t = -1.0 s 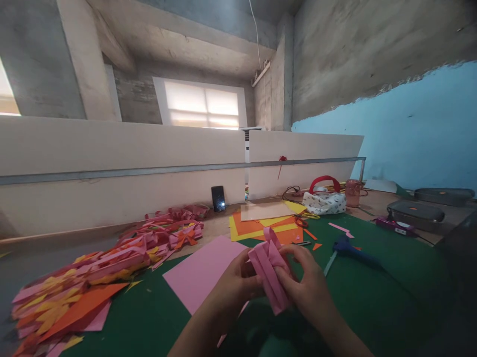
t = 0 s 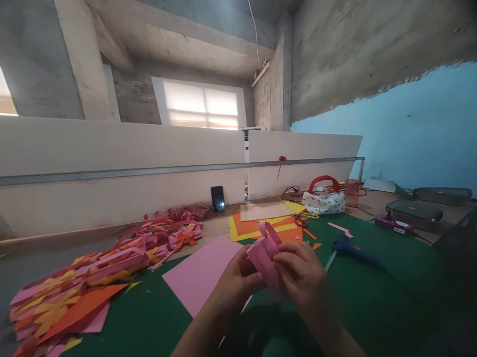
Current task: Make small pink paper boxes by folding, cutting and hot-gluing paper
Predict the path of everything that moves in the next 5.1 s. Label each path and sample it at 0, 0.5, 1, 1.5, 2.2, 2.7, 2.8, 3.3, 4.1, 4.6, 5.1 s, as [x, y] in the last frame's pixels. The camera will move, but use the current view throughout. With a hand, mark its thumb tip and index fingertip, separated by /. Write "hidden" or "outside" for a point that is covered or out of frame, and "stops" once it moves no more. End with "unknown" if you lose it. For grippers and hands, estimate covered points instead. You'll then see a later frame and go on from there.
small pink paper box with handle: [267, 262] [266, 260] [269, 260] [264, 261] [254, 260] [245, 256] [246, 255] [235, 254] [224, 247] [226, 248] [235, 247]
left hand: [276, 275]/[272, 246] [271, 271]/[269, 245] [276, 278]/[275, 256] [274, 270]/[268, 252] unknown
right hand: [280, 262]/[273, 261] [286, 263]/[275, 247] [274, 279]/[278, 271] [273, 271]/[272, 266] [266, 273]/[262, 269] [267, 276]/[272, 259] [267, 263]/[269, 254] [254, 255]/[248, 250] [240, 243]/[238, 240] [240, 239]/[239, 242] [244, 231]/[244, 237]

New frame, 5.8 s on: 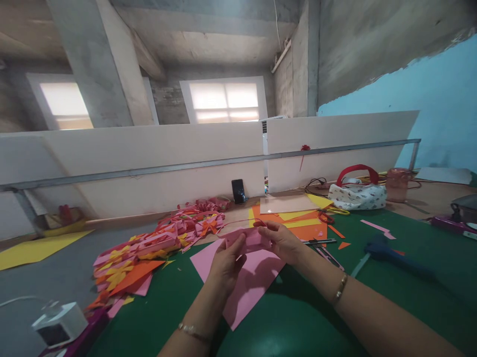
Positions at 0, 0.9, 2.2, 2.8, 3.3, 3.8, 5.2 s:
small pink paper box with handle: [247, 239] [247, 239] [242, 238] [245, 237] [246, 239] [245, 233] [235, 262]
left hand: [246, 235]/[240, 234] [242, 231]/[238, 235] [237, 231]/[233, 236] [241, 232]/[237, 233] [243, 231]/[239, 232] [234, 225]/[236, 232] [171, 327]/[162, 296]
right hand: [259, 230]/[256, 227] [256, 239]/[254, 236] [248, 237]/[254, 237] [249, 245]/[252, 240] [254, 231]/[250, 230] [260, 221]/[256, 231] [244, 250]/[242, 233]

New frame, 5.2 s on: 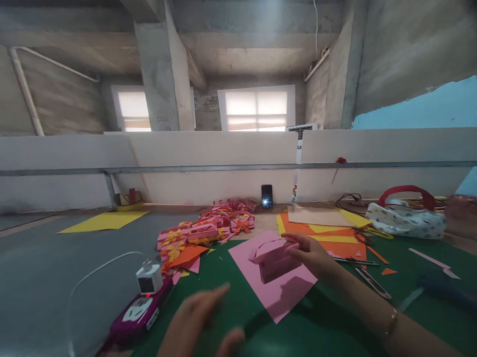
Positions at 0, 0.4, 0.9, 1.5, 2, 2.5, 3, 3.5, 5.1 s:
small pink paper box with handle: [277, 261] [279, 289] [276, 289] [277, 290] [276, 292] [276, 294] [274, 290] [276, 292] [278, 289]
left hand: [242, 299]/[229, 274] [264, 279]/[266, 298] [250, 276]/[252, 280] [257, 305]/[249, 296] [259, 300]/[251, 295] [259, 296]/[252, 297] [262, 296]/[251, 296] [266, 300]/[263, 305] [275, 284]/[270, 285]
right hand: [288, 251]/[282, 236] [292, 277]/[276, 244] [291, 281]/[275, 242] [288, 279]/[274, 245] [289, 279]/[275, 245] [291, 281]/[276, 245] [290, 284]/[281, 264] [287, 281]/[281, 283] [289, 270]/[283, 278]

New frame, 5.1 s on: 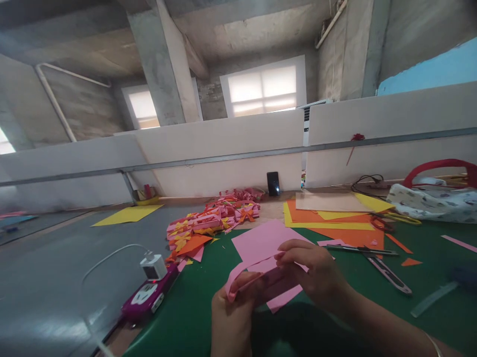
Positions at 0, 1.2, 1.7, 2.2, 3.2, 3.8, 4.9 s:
small pink paper box with handle: [270, 282] [252, 272] [251, 268] [259, 275] [284, 317] [273, 312] [281, 308]
blue hot glue gun: [476, 282] [476, 282] [476, 282] [476, 282] [476, 282] [476, 282] outside
right hand: [282, 263]/[276, 271] [280, 270]/[266, 259] [275, 245]/[266, 247] [269, 268]/[270, 277] [278, 302]/[268, 272] [289, 316]/[298, 331] outside

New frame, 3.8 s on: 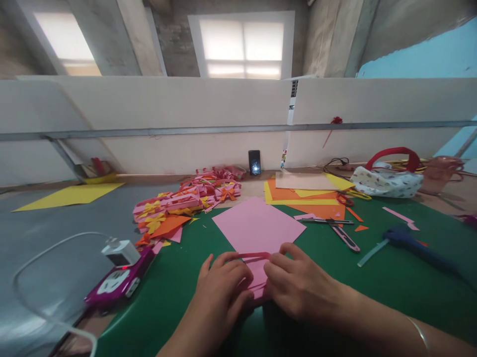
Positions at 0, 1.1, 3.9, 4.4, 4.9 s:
small pink paper box with handle: [256, 281] [263, 276] [273, 276] [276, 274] [265, 280]
blue hot glue gun: [411, 245] [409, 237] [419, 254] [398, 232] [404, 235]
left hand: [246, 291]/[254, 286] [254, 279]/[254, 281] [263, 288]/[277, 281] [295, 318]/[291, 281] [256, 306]/[264, 289]
right hand: [271, 282]/[277, 292] [416, 243]/[415, 248] [420, 267]/[407, 253] [387, 235]/[381, 226] [291, 280]/[282, 279]

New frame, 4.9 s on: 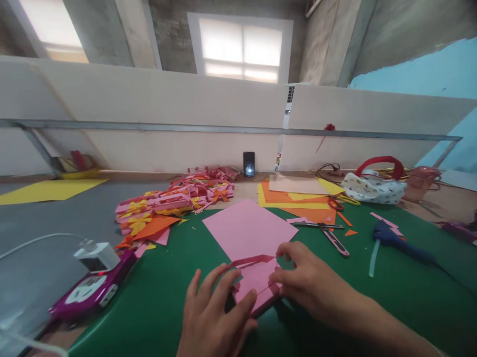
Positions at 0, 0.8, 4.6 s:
small pink paper box with handle: [256, 286] [244, 293] [193, 207]
left hand: [245, 314]/[254, 296] [220, 307]/[216, 272] [177, 251]/[182, 242]
right hand: [282, 286]/[273, 285] [264, 267]/[260, 251] [237, 277]/[229, 280]

